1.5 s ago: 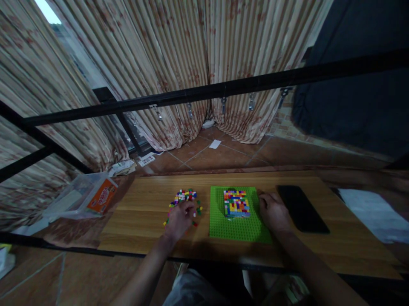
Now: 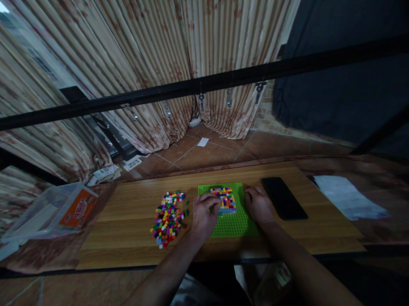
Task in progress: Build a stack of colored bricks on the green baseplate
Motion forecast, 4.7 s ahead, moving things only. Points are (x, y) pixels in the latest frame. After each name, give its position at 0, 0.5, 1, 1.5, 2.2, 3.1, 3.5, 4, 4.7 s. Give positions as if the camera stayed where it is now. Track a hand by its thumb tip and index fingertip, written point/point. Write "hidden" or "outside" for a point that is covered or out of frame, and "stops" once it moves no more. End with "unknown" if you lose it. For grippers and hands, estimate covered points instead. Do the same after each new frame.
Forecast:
small toy brick: hidden hidden hidden hidden hidden hidden (185, 215) (194, 223) (214, 206)
left hand: (218, 204)/(224, 203) (218, 205)/(223, 203) (218, 207)/(222, 203) (217, 214)/(224, 205) (197, 216)/(199, 199) (149, 203)/(149, 197) (157, 194)/(157, 188) (159, 189)/(159, 184) (159, 189)/(159, 184)
right hand: (248, 193)/(244, 195) (248, 193)/(244, 195) (248, 194)/(244, 195) (248, 194)/(244, 195) (248, 194)/(245, 195) (189, 219)/(186, 218) (189, 216)/(186, 217) (198, 222)/(194, 222) (217, 210)/(214, 208)

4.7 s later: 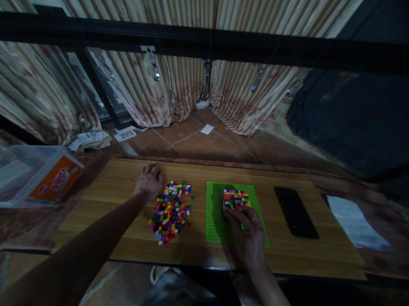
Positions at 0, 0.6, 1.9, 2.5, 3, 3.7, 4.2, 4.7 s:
small dark green brick: (192, 198) (192, 198) (196, 202) (196, 209) (231, 214) (232, 208) stops
right hand: (232, 214)/(227, 210) (231, 219)/(225, 210) (200, 209)/(192, 206) (200, 212)/(194, 211) (235, 219)/(232, 215) (236, 214)/(232, 209) (234, 210)/(233, 206) (232, 207)/(233, 203)

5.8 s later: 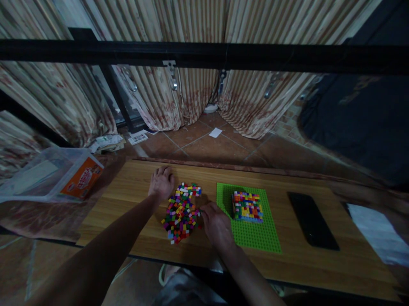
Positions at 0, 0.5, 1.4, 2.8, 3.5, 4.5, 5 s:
pile of loose colored bricks: (182, 212) (182, 212) (182, 212) (186, 207) (196, 204) (201, 214) (201, 214)
small toy brick: (199, 211) (245, 217) (246, 208) hidden hidden hidden hidden
left hand: (172, 176)/(173, 170) (172, 175)/(173, 170) (173, 175)/(173, 169) (178, 216)/(170, 199) (203, 203)/(195, 189) (203, 192)/(208, 190) (202, 193)/(206, 192)
right hand: (205, 212)/(198, 213) (249, 223)/(246, 218) (248, 212)/(246, 207) (255, 223)/(252, 219) (229, 236)/(225, 231) (212, 230)/(210, 227) (210, 232)/(206, 230)

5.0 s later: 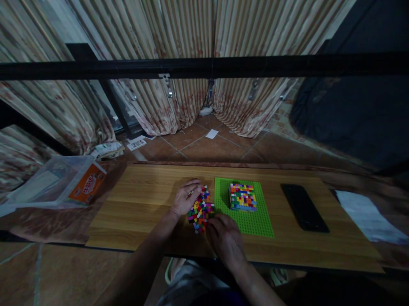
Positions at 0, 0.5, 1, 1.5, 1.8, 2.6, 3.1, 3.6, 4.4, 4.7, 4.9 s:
small toy brick: hidden (206, 217) (243, 202) (239, 200) (241, 200) (243, 199) hidden hidden hidden hidden hidden
small toy brick: hidden hidden hidden hidden hidden hidden hidden (213, 216) (246, 202) (242, 200) (241, 199)
right hand: (210, 225)/(207, 224) (208, 223)/(206, 224) (249, 207)/(241, 204) (243, 203)/(237, 201) (245, 202)/(239, 200) (246, 200)/(244, 197) (214, 223)/(212, 219) (217, 219)/(212, 218) (250, 205)/(244, 202) (246, 202)/(239, 200) (245, 202)/(239, 200)

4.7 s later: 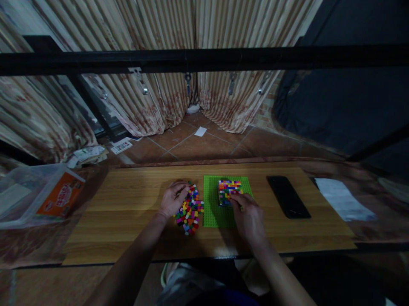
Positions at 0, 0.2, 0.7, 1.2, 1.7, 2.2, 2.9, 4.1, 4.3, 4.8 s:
right hand: (233, 199)/(227, 197) (232, 198)/(227, 196) (231, 197)/(226, 199) (235, 195)/(235, 202) (231, 194)/(231, 200) (234, 196)/(233, 205) (233, 195)/(235, 202) (237, 198)/(233, 201) (233, 204)/(228, 206) (201, 216)/(196, 217)

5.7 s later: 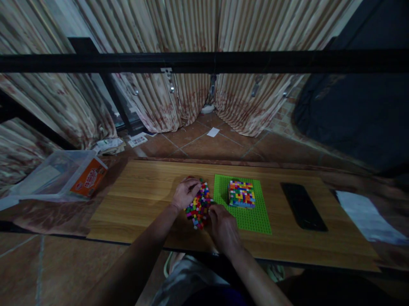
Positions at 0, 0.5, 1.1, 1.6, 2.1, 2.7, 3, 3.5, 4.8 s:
small toy brick: (209, 208) (207, 208) (241, 205) (248, 201) (247, 201) (245, 197) (245, 196) hidden hidden
right hand: (212, 210)/(206, 214) (210, 209)/(205, 211) (244, 210)/(240, 205) (251, 202)/(248, 201) (248, 201)/(247, 202) (250, 194)/(254, 195) (248, 195)/(252, 196) (219, 217)/(214, 217) (254, 207)/(253, 208)

